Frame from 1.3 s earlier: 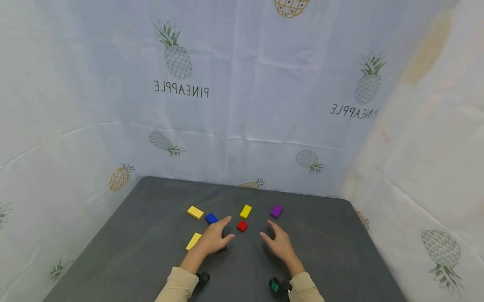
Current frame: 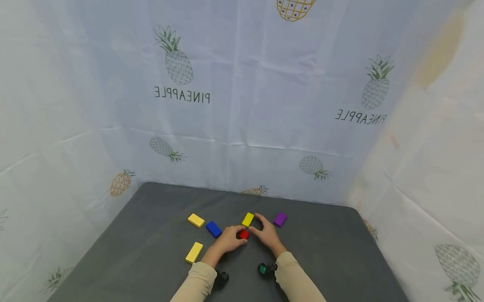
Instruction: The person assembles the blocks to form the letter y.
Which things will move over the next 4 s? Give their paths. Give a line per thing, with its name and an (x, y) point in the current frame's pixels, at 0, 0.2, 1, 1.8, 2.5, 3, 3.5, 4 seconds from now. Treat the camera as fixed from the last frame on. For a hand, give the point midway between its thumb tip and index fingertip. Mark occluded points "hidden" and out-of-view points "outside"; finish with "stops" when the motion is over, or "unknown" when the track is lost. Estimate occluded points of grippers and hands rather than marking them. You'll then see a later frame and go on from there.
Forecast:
small red cube: (244, 235) (244, 235) (244, 234) (244, 235) (244, 233) (249, 232) (258, 234) (260, 235)
bright yellow block: (248, 219) (248, 219) (247, 219) (249, 219) (256, 222) (263, 223) (272, 226) (274, 227)
left hand: (246, 237) (246, 238) (246, 237) (246, 238) (246, 236) (251, 235) (260, 238) (262, 239)
right hand: (252, 223) (250, 221) (248, 220) (250, 221) (256, 224) (264, 225) (273, 229) (276, 230)

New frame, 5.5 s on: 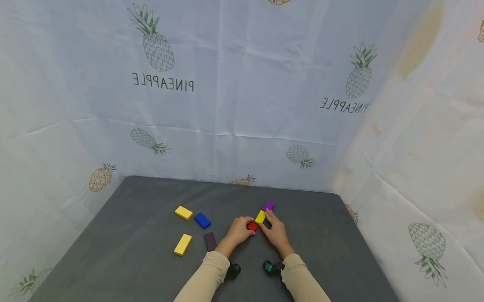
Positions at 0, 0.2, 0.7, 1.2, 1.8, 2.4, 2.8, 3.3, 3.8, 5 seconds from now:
left hand: (255, 229) (256, 229) (257, 227) (257, 227) (241, 227) (217, 237) (211, 243) (209, 245) (210, 246) (215, 239)

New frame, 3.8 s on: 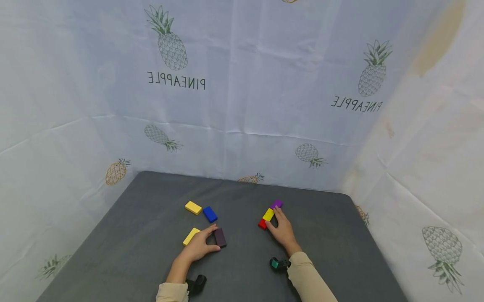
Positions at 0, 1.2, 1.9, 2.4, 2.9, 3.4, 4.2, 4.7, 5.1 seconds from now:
dark brown block: (220, 237) (226, 232) (239, 221) (243, 217) (249, 215) (253, 215) stops
left hand: (218, 240) (224, 235) (237, 224) (242, 220) (248, 217) (252, 217) (252, 219) (248, 219) (245, 221)

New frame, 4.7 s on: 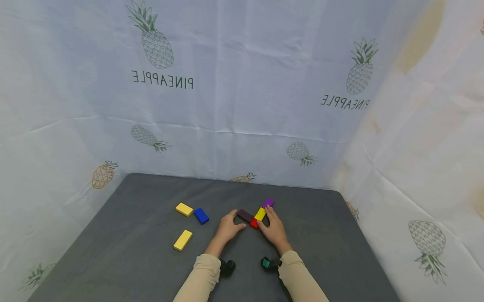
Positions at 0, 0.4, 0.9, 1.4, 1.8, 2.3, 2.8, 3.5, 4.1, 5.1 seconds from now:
pale yellow block: (183, 240) (183, 240) (183, 240) (183, 240) (183, 240) (183, 241) (182, 242) (182, 243) (181, 242) (205, 218)
left hand: (240, 220) (237, 222) (226, 221) (209, 219) (196, 225) (189, 234) (183, 241) (182, 246) (181, 244) (204, 220)

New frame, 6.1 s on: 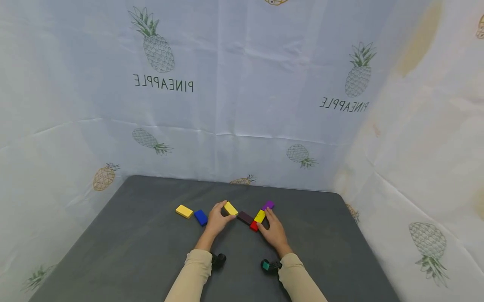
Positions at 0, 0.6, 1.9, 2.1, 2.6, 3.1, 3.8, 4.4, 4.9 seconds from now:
left hand: (230, 210) (232, 209) (234, 209) (235, 210) (234, 211) (232, 211) (214, 213) (198, 217) (197, 219)

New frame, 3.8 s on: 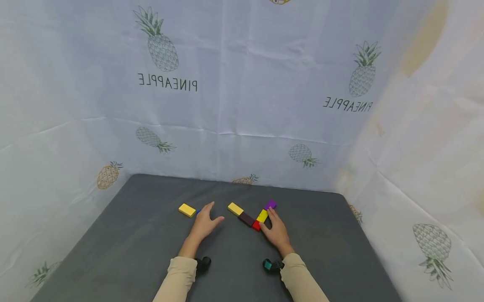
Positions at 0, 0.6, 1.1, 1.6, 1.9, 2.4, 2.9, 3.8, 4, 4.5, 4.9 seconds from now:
blue block: (198, 213) (198, 213) (204, 216) (204, 215) (204, 216) (205, 217) (205, 217) (222, 219) (229, 223) (243, 232) (248, 238)
left hand: (217, 212) (200, 216) (200, 218) (200, 219) (201, 219) (202, 220) (201, 220) (219, 221) (227, 225) (242, 235) (248, 240)

